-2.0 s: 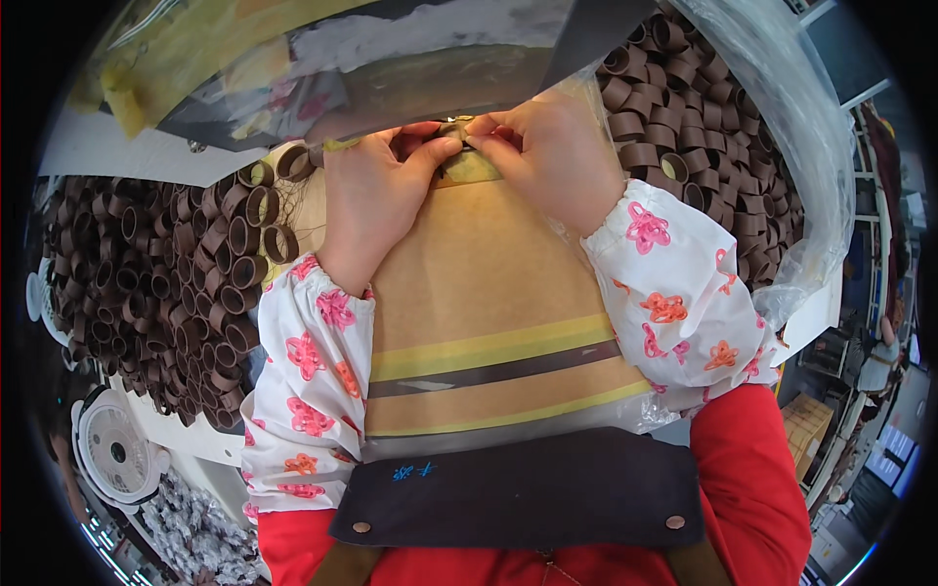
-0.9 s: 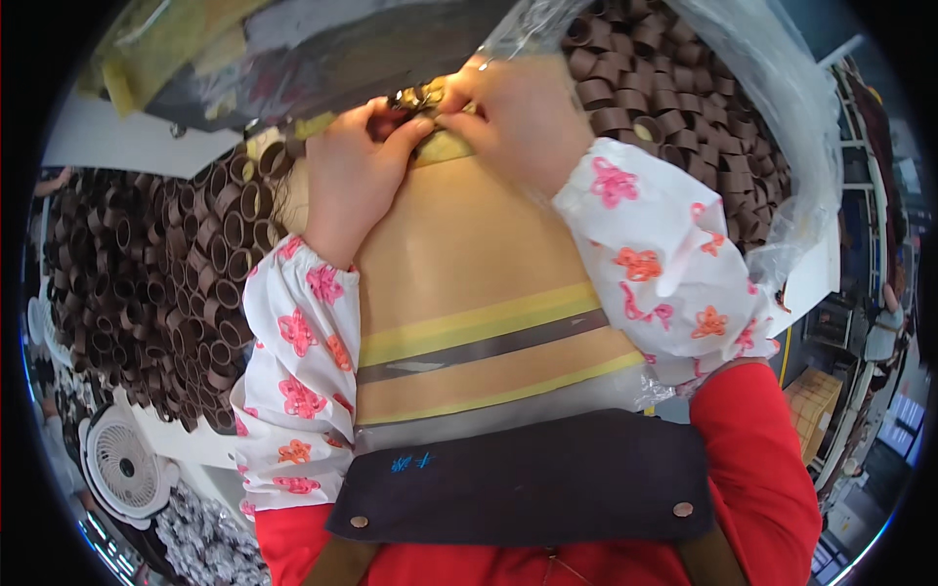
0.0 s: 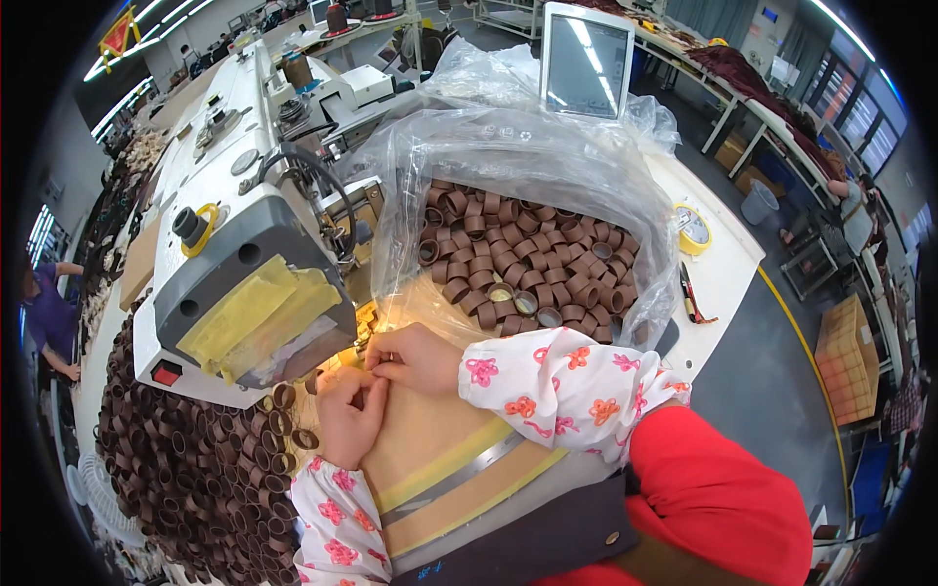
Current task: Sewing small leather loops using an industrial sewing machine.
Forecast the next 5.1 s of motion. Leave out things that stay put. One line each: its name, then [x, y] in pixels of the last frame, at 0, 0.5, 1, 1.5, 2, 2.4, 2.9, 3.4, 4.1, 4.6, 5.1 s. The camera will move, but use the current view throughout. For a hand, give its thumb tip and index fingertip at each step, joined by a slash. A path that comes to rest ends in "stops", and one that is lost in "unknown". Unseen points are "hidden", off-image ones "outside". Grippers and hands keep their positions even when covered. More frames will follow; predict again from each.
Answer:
small brown leather loop: [365, 375] [374, 365] [369, 349] [370, 345] [370, 345] [369, 343] [282, 400] stops
left hand: [375, 383]/[370, 387] [362, 374]/[359, 373] [363, 360]/[350, 360] [363, 355]/[349, 355] [360, 354]/[349, 354] [364, 354]/[346, 354] [325, 417]/[321, 430] [348, 386]/[331, 358] [369, 377]/[359, 366] [374, 373]/[372, 366] [370, 369]/[369, 374]
right hand: [376, 375]/[378, 367] [393, 373]/[378, 370] [380, 346]/[374, 341] [378, 343]/[379, 338] [378, 343]/[379, 337] [379, 344]/[383, 337] [391, 389]/[389, 373] [572, 226]/[566, 217] [389, 362]/[379, 345] [389, 351]/[381, 344] [387, 372]/[380, 346]

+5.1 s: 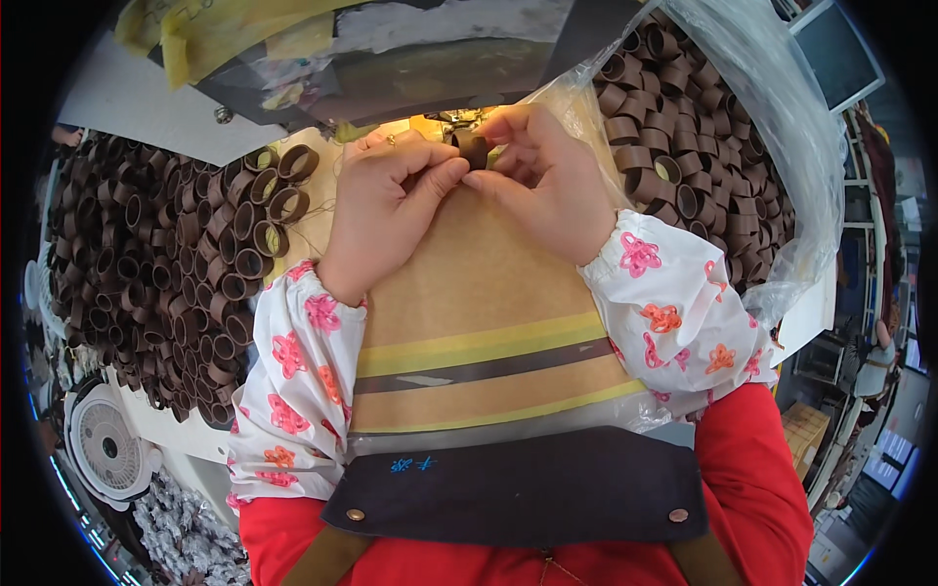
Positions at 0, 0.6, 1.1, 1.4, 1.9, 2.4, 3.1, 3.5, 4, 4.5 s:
small brown leather loop: [472, 151] [476, 161] [465, 147] [457, 137] [459, 139] [452, 138] [449, 129] [448, 179] [466, 188] [456, 138]
left hand: [459, 165]/[450, 170] [452, 171]/[447, 143] [462, 156]/[438, 147] [453, 148]/[427, 139] [454, 146]/[430, 138] [445, 143]/[422, 139] [442, 140]/[411, 140] [458, 201]/[434, 199] [438, 180]/[437, 169] [444, 150]/[424, 148]
right hand: [480, 180]/[490, 141] [492, 181]/[484, 153] [491, 150]/[483, 141] [487, 141]/[492, 136] [482, 138]/[487, 132] [473, 137]/[486, 132] [473, 140]/[482, 135] [468, 183]/[474, 170] [469, 210]/[452, 194] [488, 146]/[497, 140]

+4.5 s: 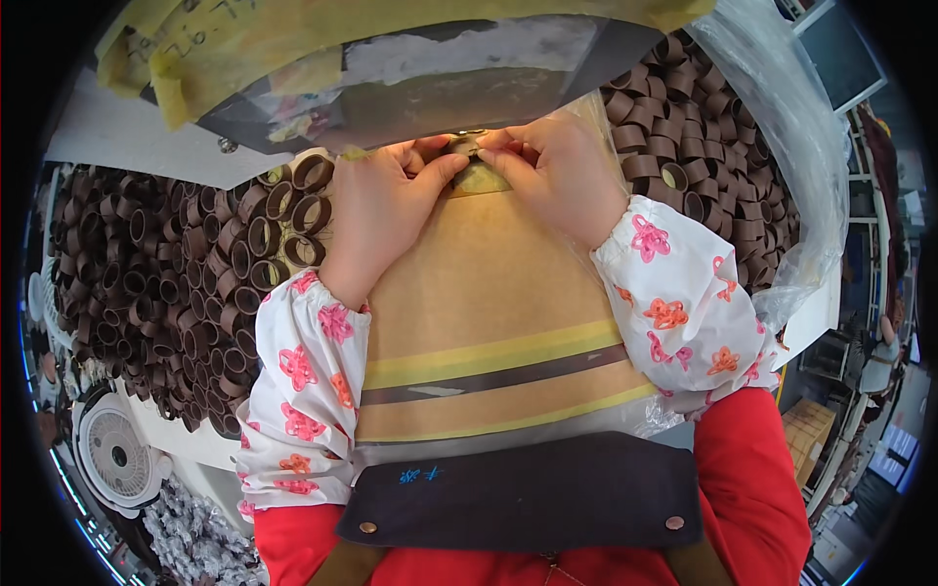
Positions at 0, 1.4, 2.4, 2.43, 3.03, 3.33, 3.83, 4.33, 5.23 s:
small brown leather loop: [465, 149] [470, 147] hidden hidden [326, 183] stops
small brown leather loop: hidden hidden [737, 221] [735, 218] [477, 166] [465, 158] [464, 147] [466, 144] [475, 140]
left hand: [452, 160]/[431, 157] [453, 149]/[426, 153] [400, 182]/[394, 139] [413, 177]/[406, 136] [457, 183]/[448, 160] [457, 173]/[442, 156] [462, 157]/[435, 148] [460, 152]/[431, 160] [470, 153]/[444, 140]
right hand: [496, 156]/[505, 151] [488, 150]/[499, 145] [731, 224]/[735, 208] [730, 223]/[734, 206] [488, 184]/[487, 155] [487, 174]/[491, 162] [488, 151]/[488, 141] [487, 150]/[495, 139] [491, 147]/[508, 139]

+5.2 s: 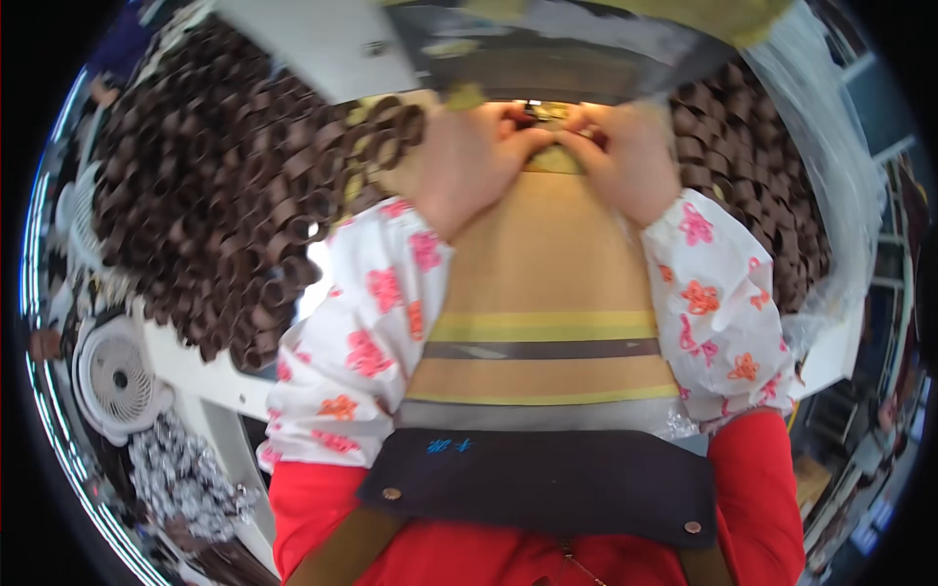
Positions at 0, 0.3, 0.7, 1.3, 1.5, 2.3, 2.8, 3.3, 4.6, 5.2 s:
small brown leather loop: [548, 127] [549, 185] [557, 155] [542, 149] [539, 132] [544, 134] [544, 136] [542, 125] [487, 142] [487, 142]
bunch of brown leather loops: [217, 190] [217, 190] [217, 190] [217, 190] [217, 190] [217, 190] [217, 190] [217, 190] [160, 216] [154, 183]
left hand: [542, 138]/[518, 123] [543, 191]/[517, 171] [549, 169]/[533, 166] [526, 165]/[521, 148] [525, 146]/[512, 129] [531, 136]/[510, 129] [527, 135]/[507, 129] [531, 133]/[513, 122] [95, 235]/[80, 209] [162, 312]/[108, 274]
right hand: [563, 136]/[578, 132] [570, 187]/[582, 174] [565, 174]/[563, 161] [559, 162]/[556, 149] [561, 143]/[560, 136] [566, 131]/[569, 130] [560, 136]/[566, 135] [562, 134]/[570, 126] [487, 213]/[492, 208] [480, 218]/[483, 211]

